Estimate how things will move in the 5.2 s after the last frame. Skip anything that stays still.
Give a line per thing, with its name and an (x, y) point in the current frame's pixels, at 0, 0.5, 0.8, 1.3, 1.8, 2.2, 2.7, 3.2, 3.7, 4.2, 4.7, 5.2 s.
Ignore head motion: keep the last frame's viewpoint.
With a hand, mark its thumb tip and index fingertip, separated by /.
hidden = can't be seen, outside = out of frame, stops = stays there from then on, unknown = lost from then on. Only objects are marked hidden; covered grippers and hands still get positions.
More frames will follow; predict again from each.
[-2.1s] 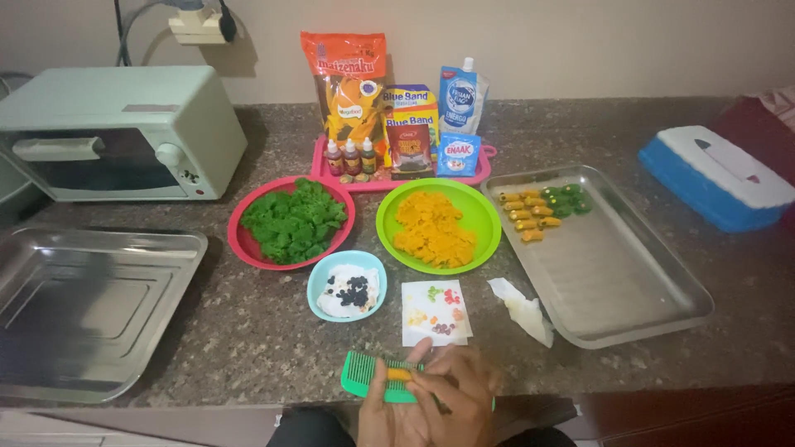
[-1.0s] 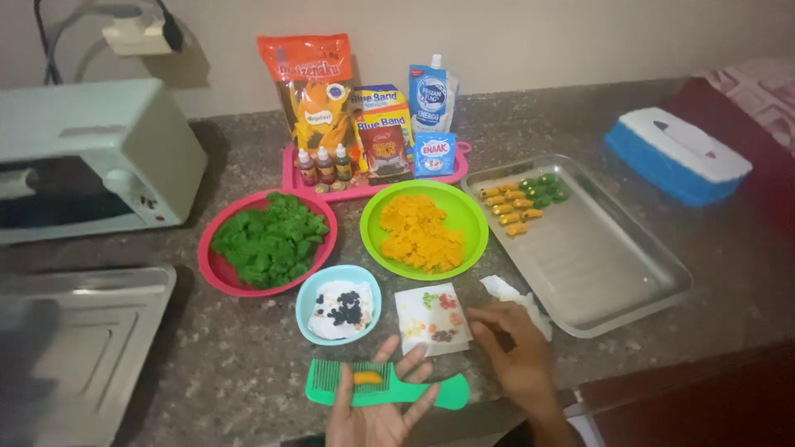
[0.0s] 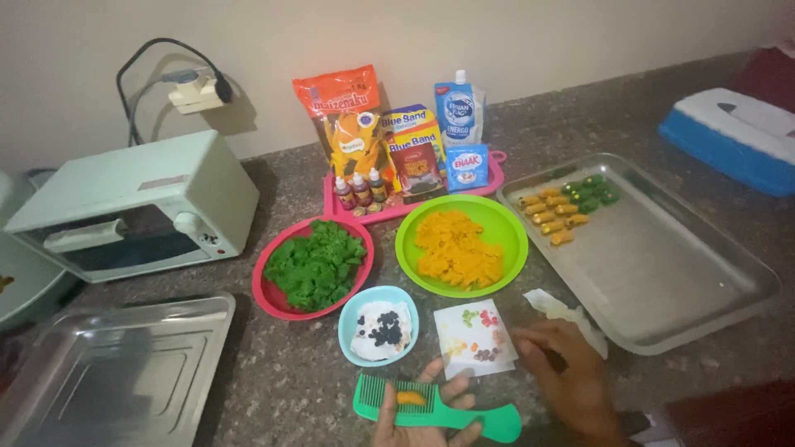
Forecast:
orange dough piece: (410, 399) (410, 396) (417, 398) (412, 398) (412, 402) (413, 401) (419, 400) (427, 397) stops
left hand: (387, 386)/(440, 363) (388, 382)/(439, 360) (395, 383)/(444, 358) (394, 383)/(441, 357) (392, 387)/(440, 359) (392, 387)/(441, 362) (398, 383)/(446, 360) (407, 381)/(455, 359) (419, 378)/(458, 364) (416, 380)/(454, 360) (412, 378)/(461, 359) (411, 377)/(451, 359)
right hand: (525, 344)/(516, 331) (522, 345)/(512, 335) (525, 349)/(510, 337) (492, 379)/(485, 371) (484, 380)/(484, 378) (492, 350)/(486, 347) (506, 374)/(498, 366) (508, 369)/(506, 370) (446, 375)/(445, 385) (431, 382)/(429, 388) (434, 384)/(424, 392) (432, 396)/(423, 374)

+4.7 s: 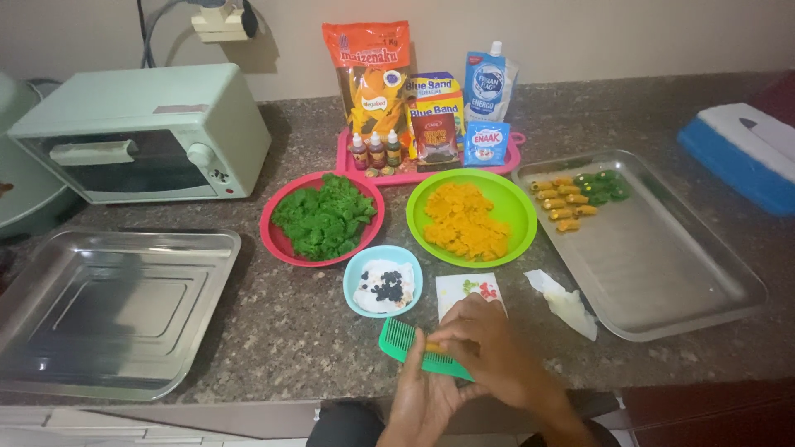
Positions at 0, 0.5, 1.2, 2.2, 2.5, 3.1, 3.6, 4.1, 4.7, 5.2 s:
orange dough piece: (435, 346) (434, 345) (436, 348) (432, 349) (433, 346) (433, 347) (432, 347) (432, 348) (604, 212) (596, 218)
left hand: (419, 328)/(465, 318) (416, 329)/(454, 319) (415, 332)/(441, 323) (409, 332)/(455, 325) (410, 331)/(452, 324) (410, 332)/(450, 323) (412, 329)/(458, 316) (411, 335)/(448, 333) (411, 330)/(459, 319) (409, 324)/(460, 321)
right hand: (441, 335)/(428, 342) (437, 346)/(432, 325) (427, 353)/(424, 323) (425, 358)/(428, 317) (429, 359)/(436, 307) (440, 359)/(446, 305) (446, 359)/(461, 298) (442, 355)/(454, 298) (613, 217)/(640, 170) (615, 216)/(617, 172)

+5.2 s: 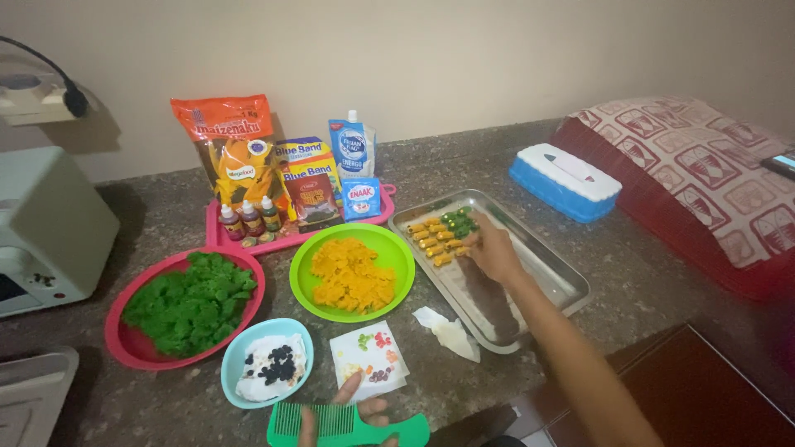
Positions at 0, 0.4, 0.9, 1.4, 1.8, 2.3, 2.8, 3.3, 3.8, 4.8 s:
green plastic comb: (349, 428) (348, 429) (353, 432) outside outside (287, 440) (278, 445) outside outside outside
left hand: (305, 402)/(360, 380) (304, 405)/(358, 382) (305, 411)/(361, 382) (250, 413)/(311, 399) (241, 419)/(294, 411) (252, 418)/(308, 407) (247, 420)/(297, 410) (242, 422)/(291, 415) (246, 424)/(300, 415) (265, 410)/(232, 431)
right hand: (473, 248)/(466, 212) (472, 247)/(466, 213) (458, 226)/(456, 226) (309, 299)/(304, 295) (213, 293)/(209, 283) (214, 293)/(218, 283) (240, 285)/(223, 295) (261, 323)/(261, 321) (232, 321)/(224, 300) (242, 321)/(219, 289)

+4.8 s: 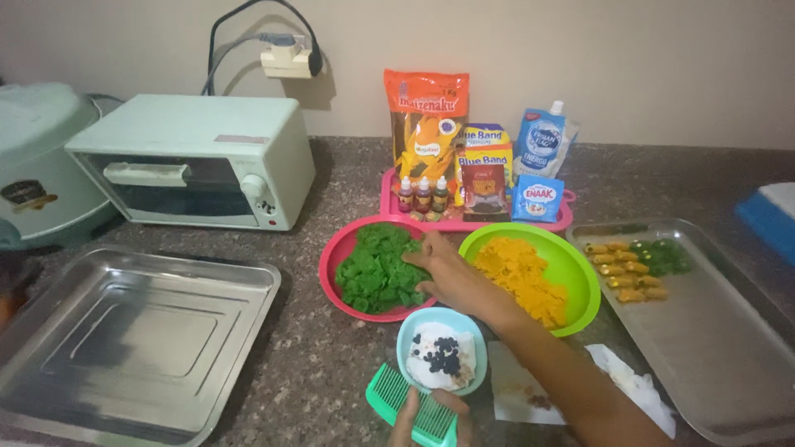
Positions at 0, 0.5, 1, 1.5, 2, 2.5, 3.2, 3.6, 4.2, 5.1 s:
green plastic comb: (437, 428) (445, 429) (442, 429) (443, 428) (441, 430) (442, 434) (443, 433) (440, 429) (449, 440) (445, 437)
green dough piece: hidden hidden hidden hidden hidden hidden hidden hidden (425, 240) (430, 259)
left hand: (438, 389)/(410, 396) (421, 391)/(469, 402) (424, 397)/(464, 404) stops
right hand: (418, 292)/(404, 255) (422, 286)/(419, 274) (428, 278)/(429, 279) (423, 270)/(420, 263) (417, 283)/(413, 269) (424, 267)/(417, 261) (416, 262)/(416, 258) (420, 277)/(413, 264) (422, 264)/(424, 268) (424, 273)/(417, 260)

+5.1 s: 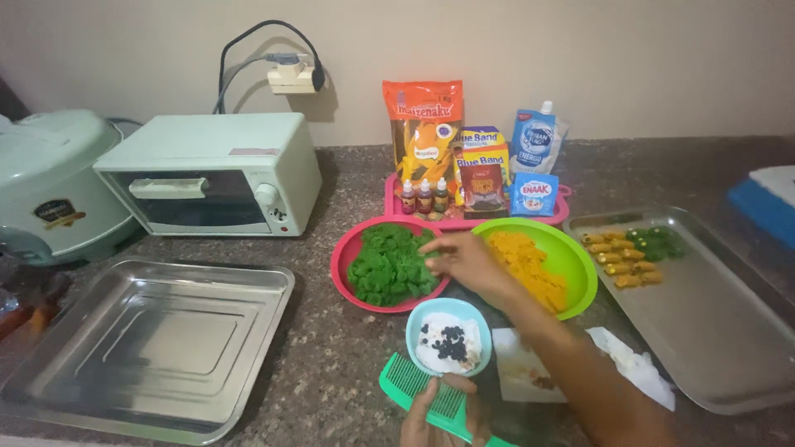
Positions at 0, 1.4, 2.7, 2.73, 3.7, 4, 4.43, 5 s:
green plastic comb: (452, 415) (522, 402) (505, 421) (506, 422) (510, 419) (511, 422) (528, 400) (516, 390)
green dough piece: (431, 253) (497, 436) outside outside outside outside (517, 438) (517, 436)
left hand: (434, 382)/(472, 386) (558, 393)/(569, 418) (483, 395)/(516, 395) (484, 396)/(514, 394) (483, 392)/(514, 389) (481, 392)/(512, 388) (503, 375)/(539, 367) (483, 366)/(520, 363)
right hand: (427, 266)/(419, 255) (503, 435)/outside (451, 338)/(462, 345) (450, 338)/(460, 343) (432, 255)/(420, 263) (444, 279)/(437, 283) outside/(513, 422) (518, 413)/(510, 423)

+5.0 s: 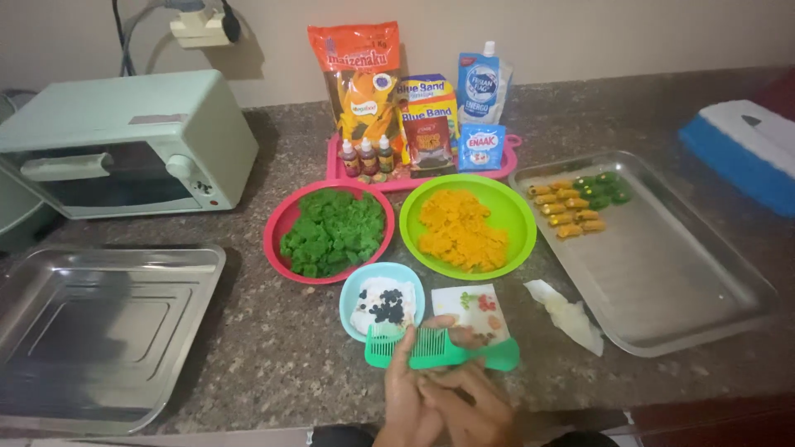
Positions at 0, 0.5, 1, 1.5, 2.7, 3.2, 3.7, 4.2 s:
left hand: (410, 331)/(446, 324) (410, 334)/(450, 327) (412, 337)/(449, 330) (410, 329)/(449, 324) (440, 349)/(445, 329) (437, 348)/(437, 330) (407, 335)/(443, 330) (404, 333)/(447, 330)
right hand: (422, 380)/(418, 389) (435, 394)/(428, 379) (425, 395)/(419, 388) (435, 401)/(422, 381) (452, 371)/(449, 366) (371, 244)/(365, 228) (426, 391)/(423, 387) (424, 394)/(431, 405)

